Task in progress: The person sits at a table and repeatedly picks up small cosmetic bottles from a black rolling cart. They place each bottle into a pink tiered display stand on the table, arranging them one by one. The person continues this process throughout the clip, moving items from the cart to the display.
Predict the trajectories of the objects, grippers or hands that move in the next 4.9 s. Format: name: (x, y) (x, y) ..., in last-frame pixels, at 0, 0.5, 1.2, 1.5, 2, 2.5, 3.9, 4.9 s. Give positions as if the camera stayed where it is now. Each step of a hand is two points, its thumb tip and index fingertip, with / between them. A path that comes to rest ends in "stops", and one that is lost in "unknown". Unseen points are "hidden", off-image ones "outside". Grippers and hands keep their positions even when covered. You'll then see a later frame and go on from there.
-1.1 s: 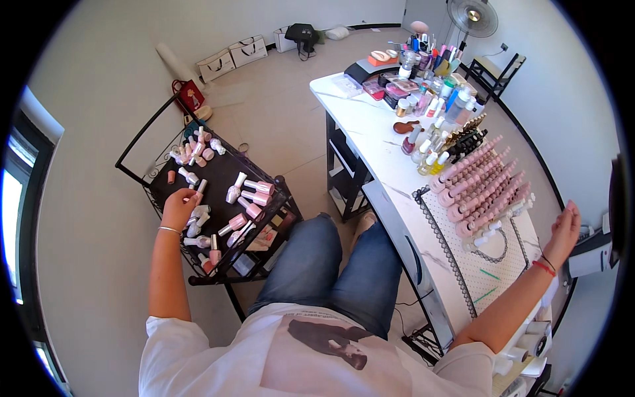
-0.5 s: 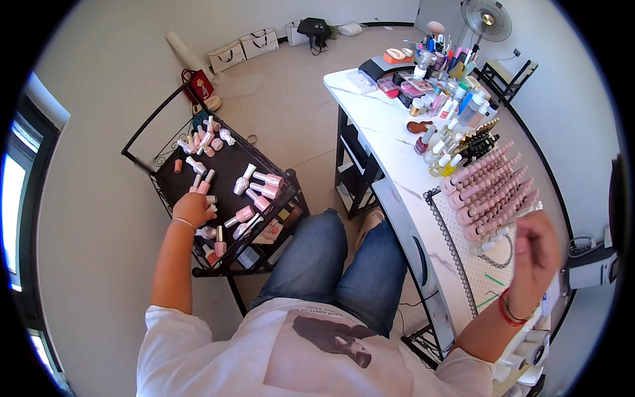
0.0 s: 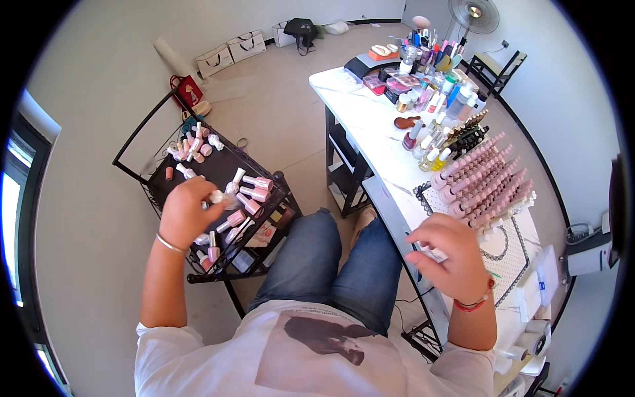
glitter nail polish bottle with white cap: (224, 199) (358, 272) (522, 208) (536, 211) (520, 217) (520, 218) hidden hidden
pale nail polish bottle with white cap: (201, 239) (201, 239) (201, 239) (201, 239) (201, 239) (201, 239) (197, 245) (356, 279)
left hand: (223, 205)/(214, 198) (345, 280)/(366, 259) (310, 239)/(325, 205) (244, 190)/(251, 169) (212, 189)/(216, 172) (210, 187)/(212, 172) (187, 251)/(191, 239) (359, 294)/(359, 264)
right hand: (410, 259)/(414, 242) (365, 285)/(371, 261) (523, 213)/(531, 201) (540, 210)/(545, 205) (519, 212)/(527, 211) (518, 211)/(528, 210) (484, 210)/(490, 212) (369, 295)/(372, 275)

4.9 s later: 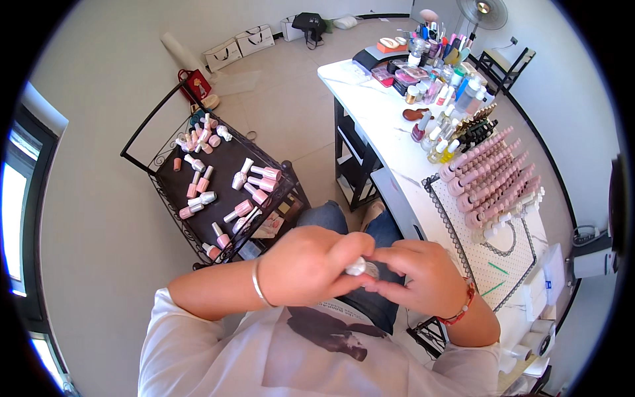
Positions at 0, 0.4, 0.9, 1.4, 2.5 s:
pale nail polish bottle with white cap: (362, 268) (444, 237) (537, 217) (522, 218) (525, 215)
left hand: (365, 284)/(366, 253) (306, 211)/(310, 196) (216, 188)/(216, 185) (219, 190)/(219, 189) (232, 206)/(231, 202)
right hand: (375, 285)/(378, 264) (444, 242)/(448, 232) (542, 214)/(549, 212) (527, 219)/(533, 217) (536, 207)/(544, 209)

